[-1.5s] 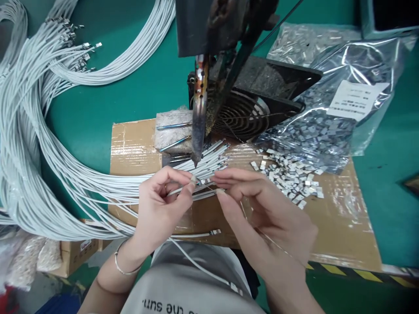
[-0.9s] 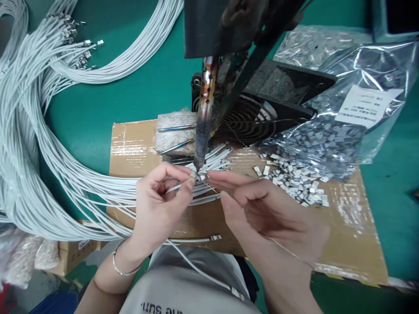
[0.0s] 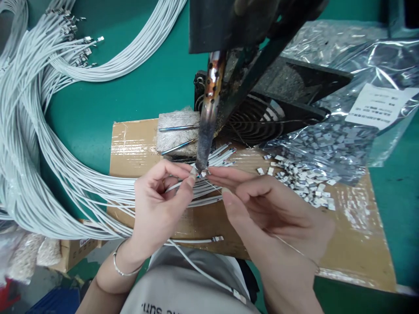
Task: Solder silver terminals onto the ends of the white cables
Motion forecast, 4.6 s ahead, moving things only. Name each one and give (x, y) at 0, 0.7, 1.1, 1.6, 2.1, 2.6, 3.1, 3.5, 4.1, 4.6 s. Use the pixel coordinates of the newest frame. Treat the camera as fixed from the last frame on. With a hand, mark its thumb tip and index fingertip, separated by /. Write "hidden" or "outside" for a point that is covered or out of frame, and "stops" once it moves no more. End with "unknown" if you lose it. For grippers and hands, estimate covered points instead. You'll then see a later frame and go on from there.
left hand: (198, 180)/(192, 182) (193, 172)/(189, 177) (193, 172)/(188, 178) (193, 172)/(189, 179) (194, 174)/(191, 178) (195, 176)/(191, 177) (194, 174)/(192, 180) (195, 178)/(192, 180) stops
right hand: (220, 191)/(230, 208) (220, 190)/(229, 207) (219, 190)/(229, 208) (220, 189)/(230, 208) (218, 189)/(227, 209) (216, 191)/(227, 208) (215, 193)/(227, 208) (214, 194)/(226, 206) (214, 194)/(225, 206) (215, 192)/(222, 205)

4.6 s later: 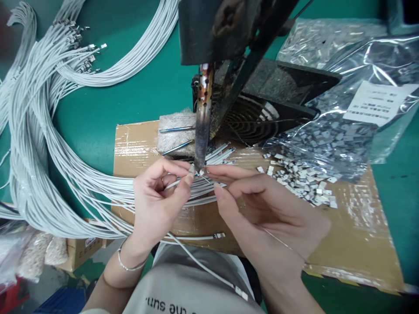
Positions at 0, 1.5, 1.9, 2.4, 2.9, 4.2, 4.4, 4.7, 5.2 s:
white cable: (172, 185) (173, 186) (173, 186) (172, 186) (172, 187) (197, 211) stops
white cable: hidden hidden hidden hidden hidden (189, 227) (197, 238) (188, 227) (178, 230)
thin solder wire: (264, 229) (263, 228) (263, 227) (262, 227) (262, 230) (353, 281) (337, 274) (336, 273) (268, 263)
small silver terminal: (201, 173) (201, 173) (202, 173) (202, 174) (201, 176) (237, 203) stops
small silver terminal: hidden hidden hidden hidden hidden (268, 214) (260, 211) (269, 213) (207, 226)
left hand: (197, 175)/(190, 180) (193, 175)/(191, 182) (194, 176)/(193, 182) (193, 176)/(194, 182) (193, 178)/(191, 183) (186, 226)/(195, 230) (203, 241)/(212, 241) (207, 224)/(205, 231) (206, 226)/(195, 229)
right hand: (215, 190)/(221, 202) (212, 189)/(219, 200) (213, 188)/(221, 201) (212, 187)/(218, 200) (211, 190)/(219, 205) (278, 216)/(272, 216) (264, 209)/(260, 211) (270, 215)/(268, 211) (209, 225)/(201, 228)

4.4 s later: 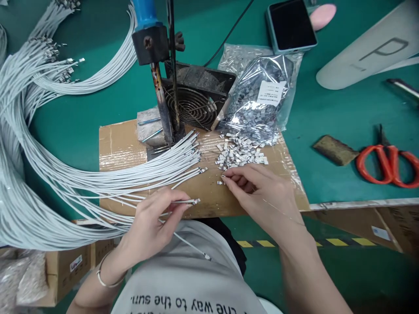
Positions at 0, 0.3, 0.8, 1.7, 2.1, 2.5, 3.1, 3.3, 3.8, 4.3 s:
white cable: (178, 202) (170, 196) (161, 196) (160, 197) (164, 197) (163, 199) (160, 200) (158, 193) (160, 191) (165, 194)
thin solder wire: (270, 204) (267, 202) (221, 196) (217, 195) (220, 193) (221, 197) (211, 210) (210, 207) (222, 188) (225, 194)
small silver terminal: (223, 177) (227, 176) (182, 186) (179, 188) (185, 197) (184, 198) (179, 191) (177, 183) (184, 182) (186, 187)
left hand: (183, 205)/(189, 201) (183, 190)/(184, 198) (181, 186)/(175, 194) (177, 189)/(172, 195) (181, 195)/(174, 200) (181, 192)/(172, 202) (176, 185)/(175, 200) (174, 181)/(173, 188) (177, 182)/(175, 185) (181, 186)/(180, 189)
right hand: (225, 175)/(223, 177) (228, 177)/(227, 175) (184, 186)/(177, 188) (180, 189)/(176, 188) (178, 193)/(181, 198) (183, 198)/(182, 205) (179, 191)/(175, 196) (180, 188)/(172, 184) (187, 181)/(182, 180) (186, 183)/(181, 187)

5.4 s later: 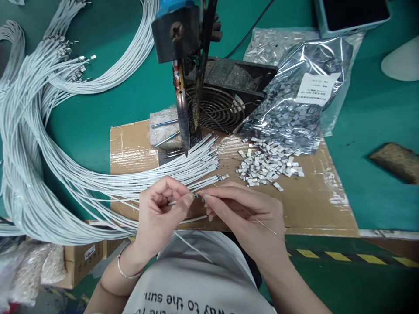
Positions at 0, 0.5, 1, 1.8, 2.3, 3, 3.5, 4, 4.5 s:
white cable: (173, 202) (173, 202) (173, 203) (174, 202) (174, 202) (175, 201) (175, 201) (176, 200) (171, 188)
thin solder wire: (254, 218) (251, 227) (250, 224) (250, 224) (256, 220) (253, 209) (254, 209) (254, 209) (253, 214)
small silver terminal: (202, 198) (203, 197) (201, 198) (202, 198) (209, 197) (200, 196) (200, 197) (200, 196) (196, 177)
left hand: (192, 195)/(188, 201) (192, 194)/(189, 200) (191, 196)/(187, 201) (191, 195)/(188, 202) (194, 196)/(188, 202) (192, 197)/(190, 198) (192, 197)/(188, 202) (195, 197)/(191, 202) (187, 182)/(186, 186)
right hand: (205, 196)/(200, 199) (209, 198)/(198, 196) (207, 198)/(196, 197) (209, 198)/(199, 198) (213, 193)/(206, 191) (204, 188)/(202, 193) (201, 189)/(199, 192) (203, 188)/(199, 193) (221, 184)/(223, 198)

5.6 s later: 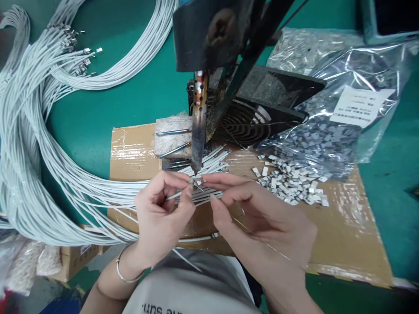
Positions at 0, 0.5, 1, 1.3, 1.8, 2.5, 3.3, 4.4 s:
thin solder wire: (257, 236) (254, 232) (256, 230) stops
left hand: (193, 189)/(189, 194) (193, 186)/(188, 192) (191, 181)/(189, 186) (192, 178)/(188, 183) stops
right hand: (210, 199)/(218, 213) (211, 194)/(217, 207) (212, 190)/(216, 202) (213, 187)/(217, 200) (212, 189)/(217, 201) (209, 191)/(217, 200) (209, 191)/(215, 201) (211, 186)/(216, 200)

